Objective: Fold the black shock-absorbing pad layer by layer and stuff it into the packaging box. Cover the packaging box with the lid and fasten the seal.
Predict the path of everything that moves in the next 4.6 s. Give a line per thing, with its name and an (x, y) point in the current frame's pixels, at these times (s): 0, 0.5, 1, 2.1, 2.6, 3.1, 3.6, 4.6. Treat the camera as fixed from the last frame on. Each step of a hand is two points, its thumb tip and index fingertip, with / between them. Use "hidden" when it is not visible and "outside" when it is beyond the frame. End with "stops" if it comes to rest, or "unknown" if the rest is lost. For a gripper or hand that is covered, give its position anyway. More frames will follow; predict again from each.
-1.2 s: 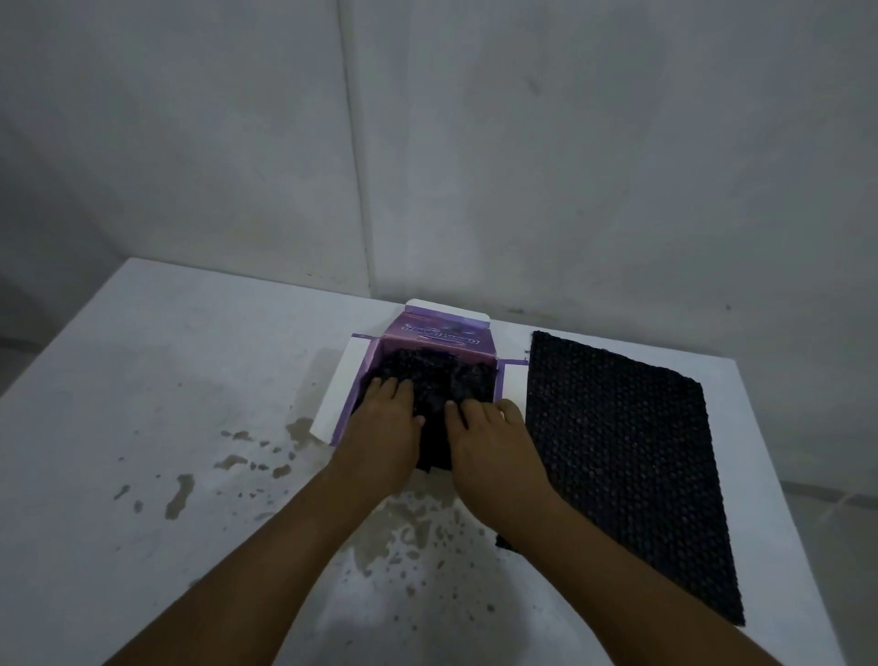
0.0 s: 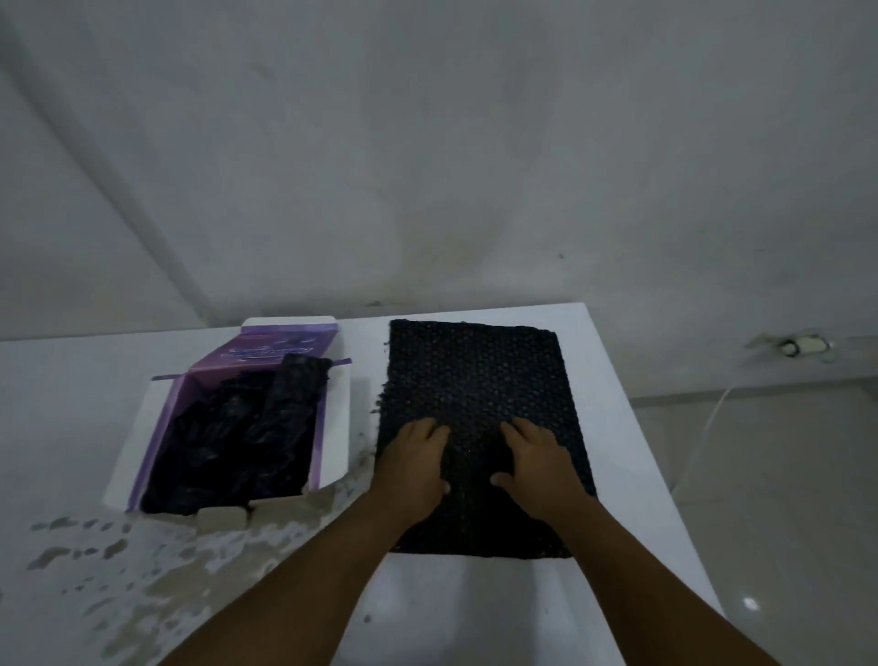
black bubble wrap pad: (480, 433) (478, 450) (489, 538) (197, 437) (232, 437) (191, 436) (199, 435) (179, 449)
left hand: (450, 485)/(449, 429) (456, 494)/(442, 405) (438, 519)/(432, 501) (189, 408)/(191, 378) (243, 418)/(255, 397) (220, 424)/(221, 391) (211, 464)/(219, 442) (135, 441)/(115, 424)
right hand: (488, 476)/(503, 419) (487, 488)/(494, 420) (507, 513)/(505, 501) (261, 437)/(254, 379) (273, 437)/(273, 395) (249, 432)/(264, 378) (250, 489)/(272, 428) (331, 365)/(332, 372)

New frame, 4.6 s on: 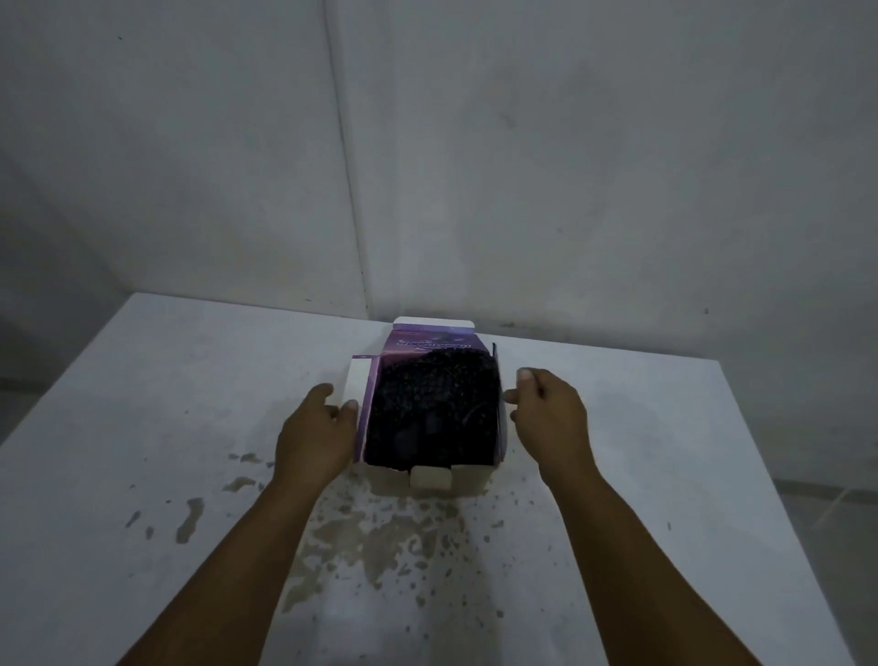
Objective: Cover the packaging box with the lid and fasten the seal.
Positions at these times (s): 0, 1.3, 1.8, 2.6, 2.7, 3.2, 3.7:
left hand: (352, 401)/(330, 383) (397, 404)/(382, 388) (383, 436)/(377, 404) (389, 451)/(383, 451) (389, 451)/(379, 436) (391, 447)/(375, 415) (392, 441)/(377, 409)
right hand: (526, 370)/(515, 377) (487, 366)/(481, 349) (500, 443)/(500, 415) (451, 489)/(455, 475) (449, 480)/(451, 471) (433, 479)/(439, 462) (448, 460)/(466, 430)

